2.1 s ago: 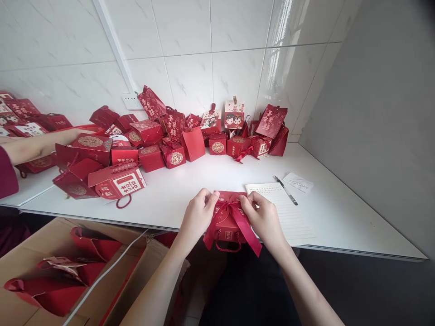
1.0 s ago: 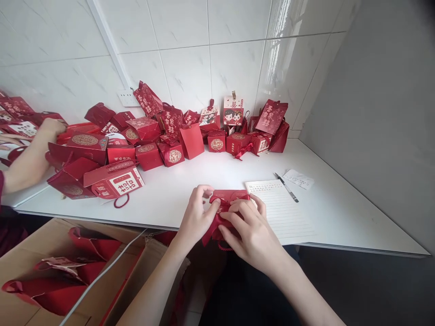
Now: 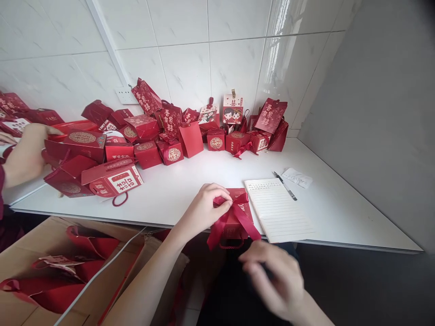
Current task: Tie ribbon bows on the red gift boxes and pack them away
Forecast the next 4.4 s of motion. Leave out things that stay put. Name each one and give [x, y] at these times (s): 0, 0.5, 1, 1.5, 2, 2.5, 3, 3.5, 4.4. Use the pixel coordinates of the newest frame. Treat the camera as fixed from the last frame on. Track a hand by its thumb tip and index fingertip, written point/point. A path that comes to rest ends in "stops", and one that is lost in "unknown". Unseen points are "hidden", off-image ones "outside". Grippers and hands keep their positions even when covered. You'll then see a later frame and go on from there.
red gift box with satin ribbon bow: [232, 216] [233, 216] [233, 216] [229, 216] [232, 213] [233, 213] [248, 209] [257, 221] [258, 224]
left hand: [229, 201]/[231, 205] [232, 200]/[230, 204] [230, 198]/[230, 201] [217, 190]/[207, 206] [206, 195]/[204, 208] [220, 190]/[216, 201] [258, 240]/[268, 244] [271, 261]/[292, 281] [197, 193]/[200, 193]
right hand: [250, 256]/[244, 263] [252, 231]/[255, 259] [265, 240]/[268, 267] [240, 188]/[252, 206] [251, 194]/[258, 213] [235, 229]/[249, 183] [244, 236]/[282, 183] [252, 244]/[303, 187] [263, 256]/[299, 185]

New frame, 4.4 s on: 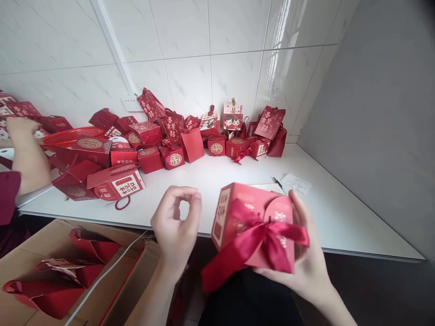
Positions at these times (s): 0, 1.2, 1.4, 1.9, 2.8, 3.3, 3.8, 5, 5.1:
red gift box with satin ribbon bow: [254, 228] [271, 209] [273, 207] [266, 222] [268, 222] [274, 228] [280, 233] [272, 220] [276, 221]
left hand: [197, 198]/[199, 198] outside/[347, 275] [277, 230]/[258, 184] [226, 196]/[217, 182] [260, 244]/[274, 248] [272, 266]/[302, 277] [277, 275]/[310, 289] [217, 198]/[224, 191] [225, 206]/[230, 191]

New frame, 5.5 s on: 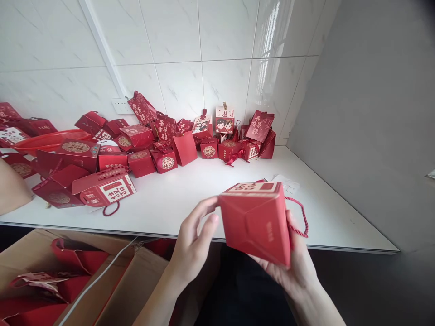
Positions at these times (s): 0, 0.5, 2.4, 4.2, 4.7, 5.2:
red gift box with satin ribbon bow: [256, 222] [241, 223] [202, 223] hidden hidden hidden
black pen: [269, 184] [269, 184] [269, 184] [269, 184] [274, 190] [267, 172]
left hand: [215, 211]/[222, 195] [225, 215]/[222, 204] [60, 260]/[77, 248] unknown
right hand: [286, 212]/[253, 204] [236, 241]/[257, 205] [222, 222]/[216, 200] [258, 245]/[252, 232] [272, 186]/[273, 186] [263, 177]/[262, 177]

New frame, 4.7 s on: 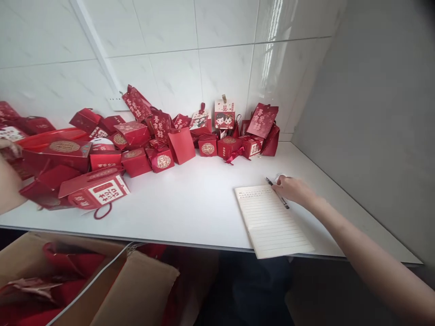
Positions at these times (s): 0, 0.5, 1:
black pen: [277, 193] [269, 176] [281, 180]
right hand: [276, 187]/[276, 187] [265, 178]/[264, 177] [263, 171]/[263, 182]

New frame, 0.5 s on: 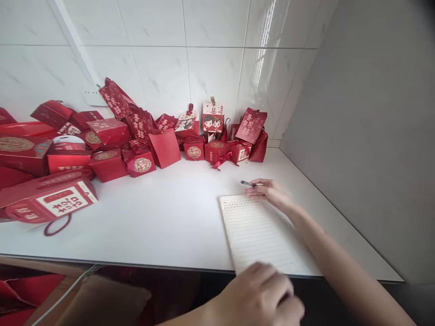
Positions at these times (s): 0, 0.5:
black pen: [254, 185] [266, 190]

